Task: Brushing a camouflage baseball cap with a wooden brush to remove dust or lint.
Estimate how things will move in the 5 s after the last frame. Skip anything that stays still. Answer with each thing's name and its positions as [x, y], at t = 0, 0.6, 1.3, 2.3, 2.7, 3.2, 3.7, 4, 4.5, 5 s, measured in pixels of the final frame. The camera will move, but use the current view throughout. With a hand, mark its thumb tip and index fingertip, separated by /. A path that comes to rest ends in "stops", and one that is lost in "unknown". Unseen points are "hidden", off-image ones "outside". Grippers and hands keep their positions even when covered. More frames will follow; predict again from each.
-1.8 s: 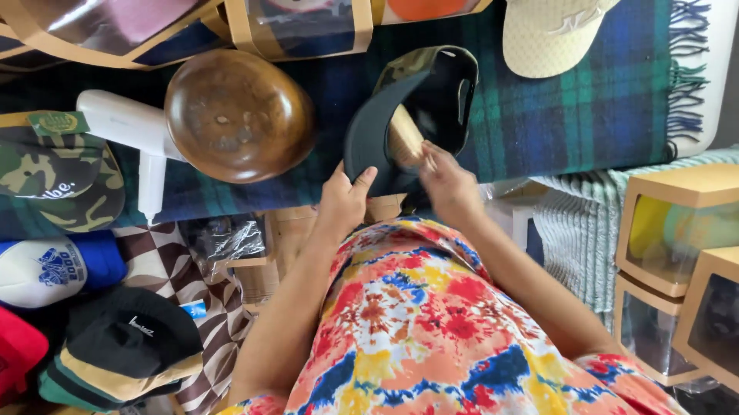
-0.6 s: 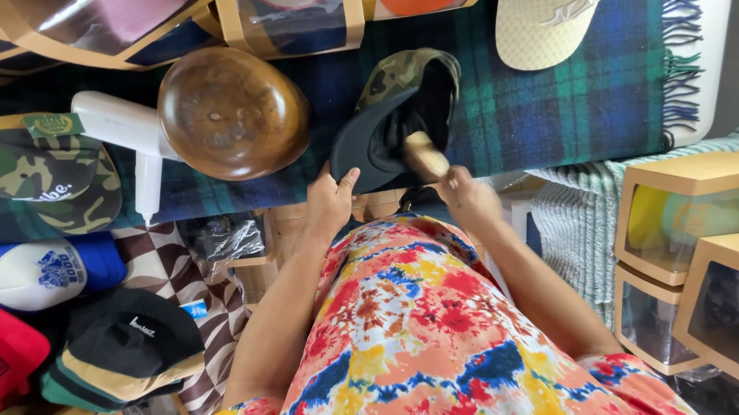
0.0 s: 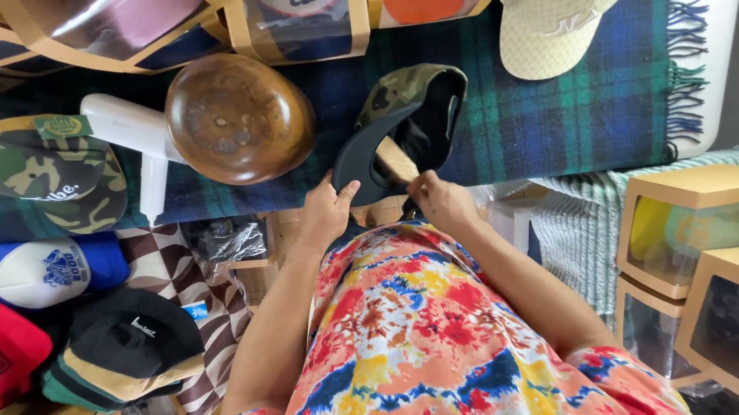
camouflage cap with black brim: [404, 129] [412, 126] [398, 128] [409, 134] [411, 129] [426, 96] [439, 76] [439, 100] [441, 105] [436, 119]
wooden brush: [400, 164] [443, 126] [449, 135] [413, 167] [453, 129] [417, 166] [437, 114] [448, 137] [424, 139] [453, 137]
left hand: [353, 177]/[342, 172] [370, 178]/[356, 179] [349, 174]/[342, 178] [352, 176]/[341, 170] [357, 143]/[343, 121] [384, 129]/[376, 114] [402, 84]/[395, 68] [407, 99]/[401, 90] [411, 107]/[400, 106] [406, 120]/[401, 113]
right hand: [420, 187]/[429, 177] [448, 161]/[464, 161] [453, 171]/[470, 171] [427, 185]/[438, 192] [455, 157]/[469, 165] [430, 191]/[447, 197] [457, 153]/[462, 144] [461, 168]/[473, 166] [432, 168]/[445, 162] [460, 177]/[471, 175]

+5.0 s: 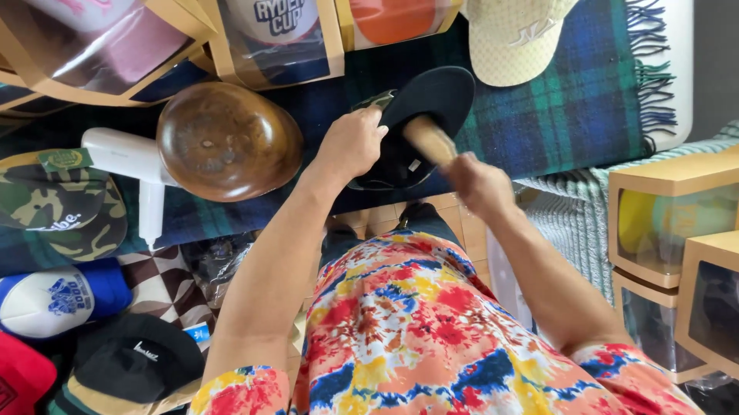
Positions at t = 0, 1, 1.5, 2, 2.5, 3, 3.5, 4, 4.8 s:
camouflage cap with black brim: [413, 127] [409, 126] [417, 101] [420, 119] [418, 129] [412, 119] [405, 123] [417, 120] [419, 126]
wooden brush: [433, 144] [418, 145] [401, 168] [419, 136] [400, 198] [429, 143] [411, 141] [399, 162] [423, 146]
left hand: [385, 130]/[380, 124] [385, 135]/[381, 123] [386, 89]/[378, 90] [396, 108]/[392, 105] [388, 120]/[377, 121] [373, 138]/[365, 137] [374, 133]/[365, 128] [373, 131]/[362, 133] [397, 124]/[390, 127]
right hand: [443, 182]/[454, 179] [423, 170]/[438, 167] [423, 179]/[436, 175] [415, 162]/[432, 165] [426, 208]/[437, 203] [441, 176]/[455, 174] [413, 164]/[428, 163] [421, 192]/[432, 185] [427, 183]/[438, 177]

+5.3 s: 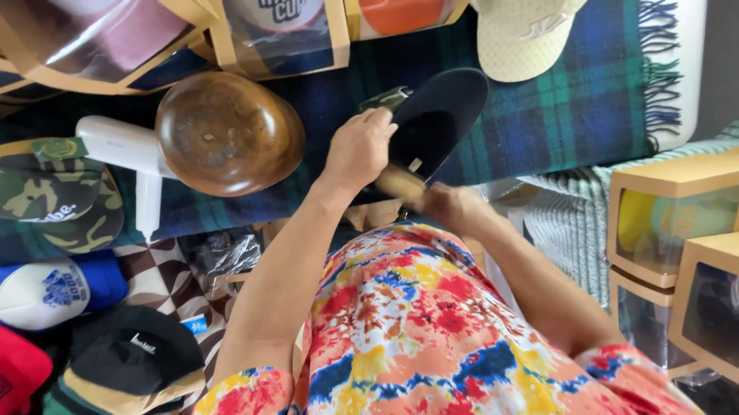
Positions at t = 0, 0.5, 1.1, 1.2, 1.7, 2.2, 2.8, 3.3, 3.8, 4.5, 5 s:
camouflage cap with black brim: [425, 127] [382, 121] [390, 126] [395, 139] [395, 143] [403, 143] [405, 135] [406, 128] [413, 142] [395, 132] [397, 127]
wooden brush: [403, 187] [445, 142] [397, 174] [441, 149] [432, 125] [445, 116] [421, 148] [374, 143] [431, 160] [398, 158] [434, 133]
left hand: [399, 127]/[387, 133] [374, 185]/[369, 179] [351, 185]/[338, 179] [351, 185]/[336, 180] [356, 193]/[350, 185] [373, 203]/[355, 189] [377, 194]/[367, 184] [377, 191]/[366, 180] [370, 198]/[365, 191] [355, 190]/[347, 185] [352, 151]/[340, 131]
right hand: [425, 198]/[437, 195] [451, 167]/[461, 171] [416, 191]/[420, 193] [443, 179]/[456, 178] [439, 165]/[452, 163] [453, 148]/[467, 149] [413, 166]/[416, 152] [401, 173]/[401, 159] [448, 183]/[446, 179] [420, 179]/[418, 166] [444, 160]/[443, 135]

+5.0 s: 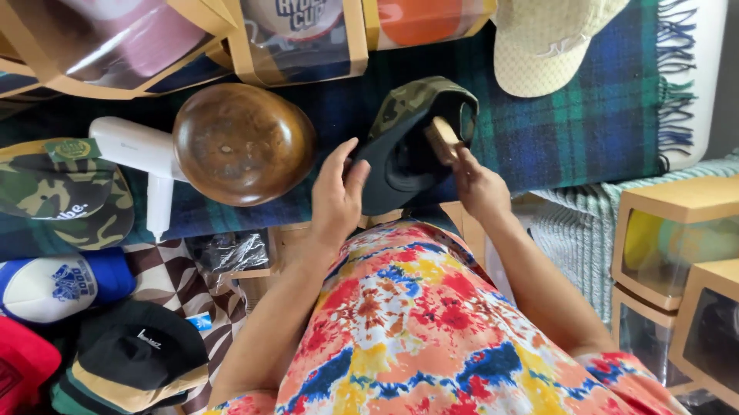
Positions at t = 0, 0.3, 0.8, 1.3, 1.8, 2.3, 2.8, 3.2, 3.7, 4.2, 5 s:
camouflage cap with black brim: [413, 141] [399, 135] [412, 150] [409, 147] [402, 156] [401, 136] [411, 131] [412, 132] [411, 137] [430, 119] [432, 140]
wooden brush: [446, 142] [392, 163] [450, 147] [402, 182] [445, 146] [406, 177] [409, 145] [423, 132] [393, 215] [407, 152] [409, 128]
left hand: [367, 164]/[355, 142] [367, 183]/[360, 183] [367, 183]/[355, 170] [377, 185]/[366, 165] [360, 179]/[344, 157] [368, 137]/[364, 101] [393, 107]/[387, 106] [413, 81]/[416, 62] [397, 84]/[398, 68] [366, 164]/[357, 153] [376, 191]/[373, 186]
right hand: [455, 169]/[456, 144] [412, 189]/[409, 164] [457, 175]/[462, 172] [433, 191]/[439, 187] [452, 170]/[459, 169] [434, 189]/[429, 157] [421, 177]/[417, 159] [434, 157]/[428, 131] [426, 221]/[409, 198] [428, 180]/[448, 176] [418, 163]/[442, 166]

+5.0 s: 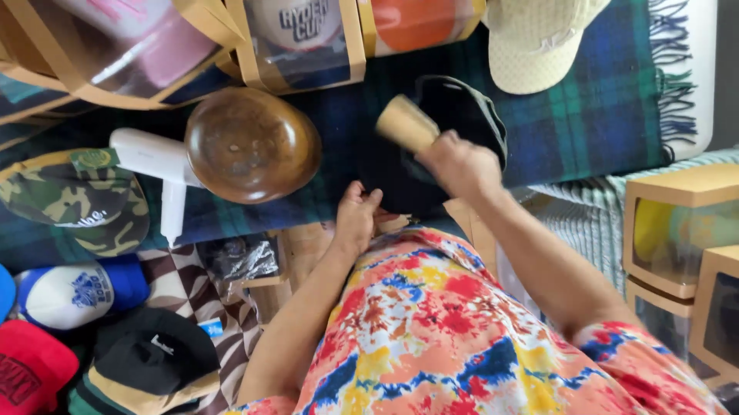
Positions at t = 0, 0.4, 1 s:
camouflage cap with black brim: [436, 143] [430, 145] [405, 127]
wooden brush: [412, 128] [415, 213] [520, 157]
left hand: [383, 194]/[380, 188] [359, 183]/[355, 182] [381, 199]/[357, 172]
right hand: [422, 162]/[446, 163] [440, 223]/[455, 209] [522, 181]/[513, 190]

